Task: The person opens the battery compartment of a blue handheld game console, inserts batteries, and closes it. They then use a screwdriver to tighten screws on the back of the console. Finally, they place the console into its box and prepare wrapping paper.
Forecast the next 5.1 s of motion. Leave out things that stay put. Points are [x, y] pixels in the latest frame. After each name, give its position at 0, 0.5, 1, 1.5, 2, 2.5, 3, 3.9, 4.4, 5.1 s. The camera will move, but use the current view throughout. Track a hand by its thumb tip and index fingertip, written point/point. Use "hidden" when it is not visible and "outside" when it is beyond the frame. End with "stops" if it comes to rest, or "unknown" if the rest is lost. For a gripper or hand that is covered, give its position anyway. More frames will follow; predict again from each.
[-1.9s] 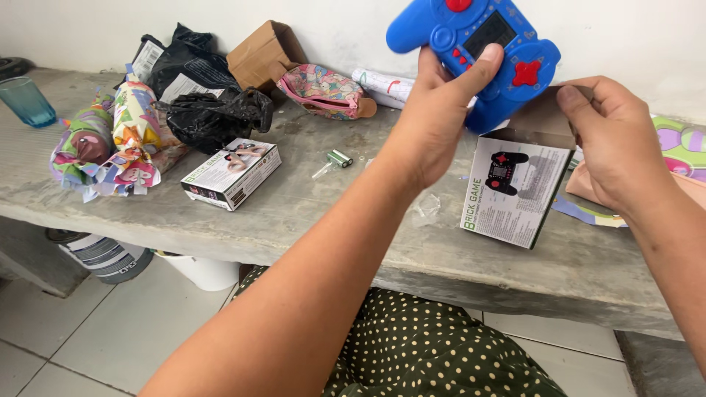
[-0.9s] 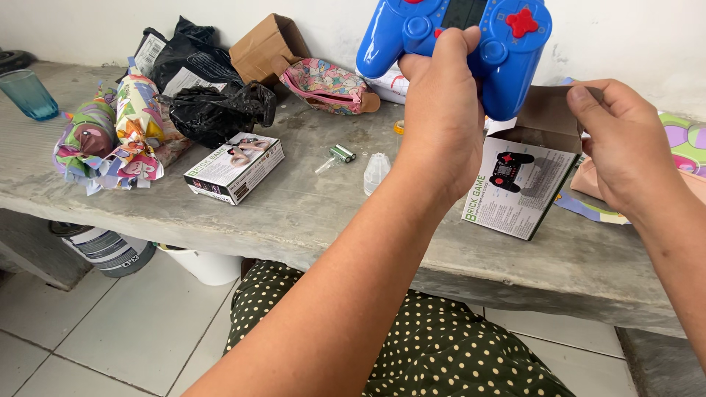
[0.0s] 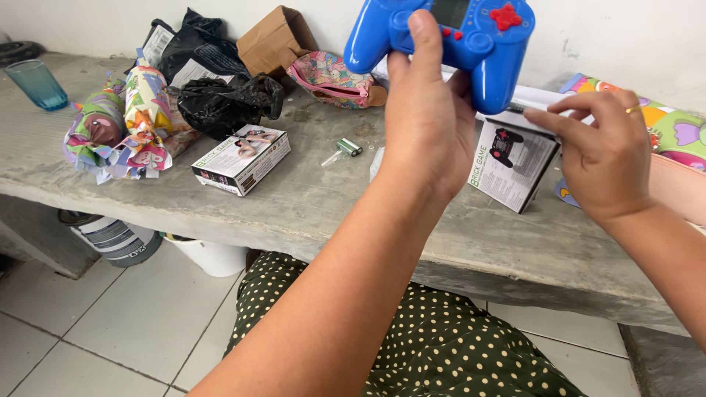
blue handheld game console: [443, 31] [395, 57] [432, 66] [438, 67] [450, 67] [544, 132] [597, 77] [649, 97] [631, 98] [700, 52]
Brick Game box with controller picture: [514, 160] [482, 177] [482, 177] [482, 177] [482, 177] [459, 169] [507, 158] [496, 171] [493, 167] [583, 134]
left hand: [415, 24]/[423, 14] [382, 58]/[373, 43] [369, 58]/[381, 75] [357, 50]/[381, 73] [368, 48]/[391, 74] [451, 210]/[456, 161] [480, 83]/[482, 58] [471, 143]/[502, 124] [491, 136]/[508, 119] [553, 132]/[588, 120]
right hand: [572, 116]/[534, 110] [516, 186]/[498, 166] [453, 72]/[456, 22] [456, 85]/[469, 18] [475, 106]/[482, 26] [560, 171]/[590, 106] [595, 117]/[644, 68] [673, 132]/outside [695, 93]/[622, 112] outside

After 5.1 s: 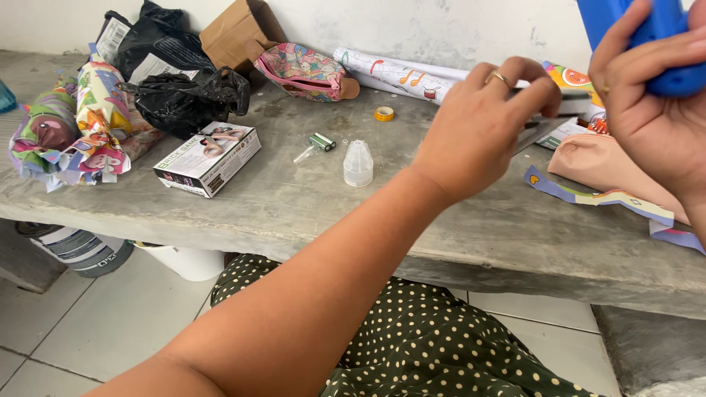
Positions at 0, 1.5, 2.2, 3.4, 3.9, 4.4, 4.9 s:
blue handheld game console: [645, 39] [566, 24] [539, 5] [428, 93] [417, 88] [436, 87] [440, 83]
Brick Game box with controller picture: [541, 121] [418, 159] stops
left hand: [515, 121]/[547, 108] outside outside [428, 94]/[395, 55] [399, 90]/[385, 63] [385, 83]/[406, 76] [423, 84]/[399, 29]
right hand: outside/[655, 27] outside/[559, 2] outside [446, 109]/[444, 110] [436, 106]/[434, 105] [415, 124]/[459, 62] [444, 96]/[431, 82]

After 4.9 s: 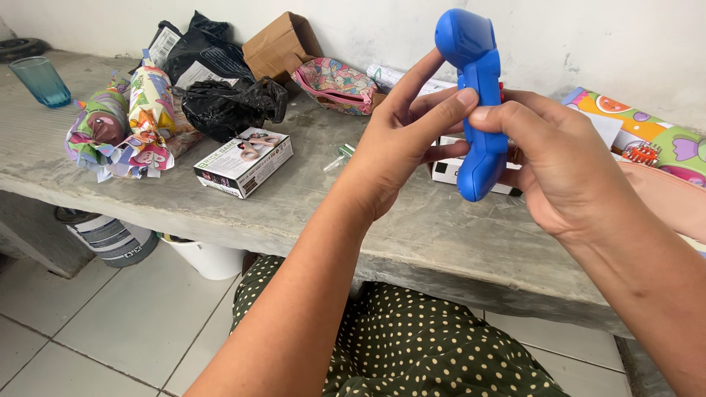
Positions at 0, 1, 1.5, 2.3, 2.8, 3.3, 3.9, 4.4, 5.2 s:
blue handheld game console: [480, 101] [469, 96] [535, 86] [577, 131] [648, 89] [521, 194] [498, 200] [435, 217] [435, 217]
Brick Game box with controller picture: [452, 169] [452, 169] [452, 169] [443, 160] [442, 40] [379, 157] [342, 158] [352, 176] [372, 185]
left hand: [467, 101]/[444, 49] [468, 91]/[441, 41] [507, 75]/[458, 40] [439, 188]/[446, 131] outside/[443, 27] [397, 144]/[388, 125] [277, 121]/[346, 142] [332, 159]/[308, 165] [323, 164]/[309, 160]
right hand: [484, 113]/[470, 100] [494, 104]/[465, 106] [591, 61]/[505, 71] [548, 171]/[584, 128] [625, 116]/[618, 107] [510, 206]/[517, 207] [359, 210]/[350, 129] [347, 134]/[357, 106] [405, 161]/[393, 141]

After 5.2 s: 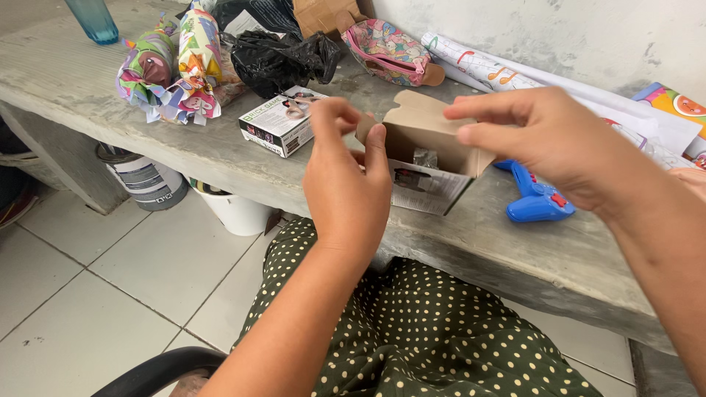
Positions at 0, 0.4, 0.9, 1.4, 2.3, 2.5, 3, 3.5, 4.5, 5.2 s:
blue handheld game console: [534, 193] [534, 193] [534, 193] [543, 178] [478, 62] [463, 64] [469, 59] [486, 22] [363, 113] [356, 126]
Brick Game box with controller picture: [425, 160] [431, 155] [434, 154] [443, 160] [437, 157] [435, 157] [431, 158] [378, 100] [358, 120] [367, 134]
left hand: [379, 132]/[364, 126] [421, 143]/[412, 105] [434, 136]/[400, 96] [438, 173]/[402, 114] [427, 159]/[404, 102] [415, 158]/[412, 126] [403, 161]/[427, 129] [383, 151]/[378, 99] [372, 154]/[345, 104] [374, 160]/[333, 106]
right hand: [465, 139]/[452, 117] [487, 118]/[468, 115] [541, 95]/[538, 88] [532, 199]/[552, 189] [511, 64]/outside [512, 63]/[487, 1] [513, 69]/outside outside/[535, 0] [369, 87]/[378, 76] [403, 143]/[417, 121]

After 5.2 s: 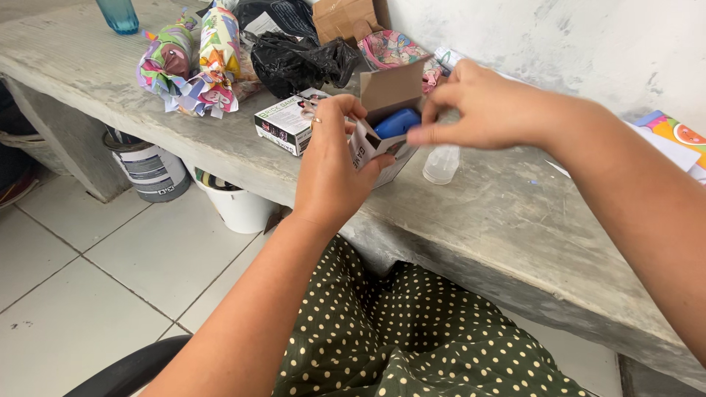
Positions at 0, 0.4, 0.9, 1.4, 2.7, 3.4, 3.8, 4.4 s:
blue handheld game console: [397, 124] [395, 125] [385, 105] [379, 105] hidden hidden hidden hidden
left hand: [391, 164]/[358, 108] [388, 162]/[350, 104] [367, 141]/[349, 101] [375, 128]/[378, 105] [372, 115]/[373, 109] [378, 104]/[361, 97] [335, 76]/[352, 95] [367, 111]/[355, 106]
right hand: [420, 149]/[434, 130] [417, 147]/[417, 129] [417, 122]/[420, 86] [404, 105]/[402, 88] [405, 116]/[403, 109] [392, 115]/[414, 86] [385, 105]/[417, 78] [386, 101]/[422, 83]

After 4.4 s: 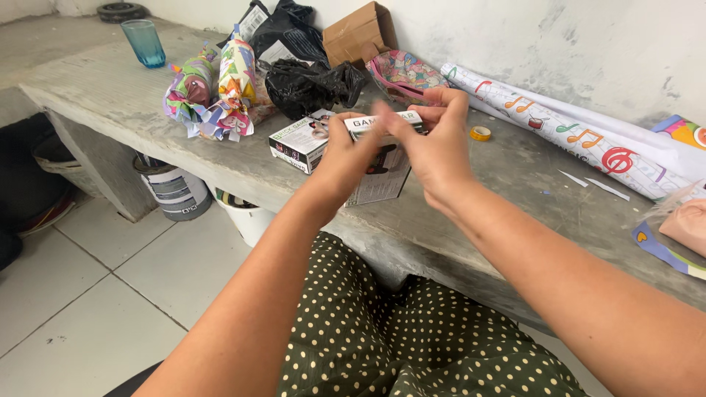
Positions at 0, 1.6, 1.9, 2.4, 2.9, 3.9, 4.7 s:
Brick Game box with controller picture: [383, 158] [508, 198] [502, 187] [499, 180] hidden hidden hidden
music-print wrapping paper roll: [557, 127] [557, 127] [567, 127] [568, 67] [458, 148] [443, 149] [431, 145]
left hand: [373, 127]/[363, 122] [496, 222]/[493, 176] [473, 210]/[481, 172] [482, 179]/[471, 155] [464, 162]/[418, 138] [383, 176]/[356, 145] [355, 174]/[356, 157]

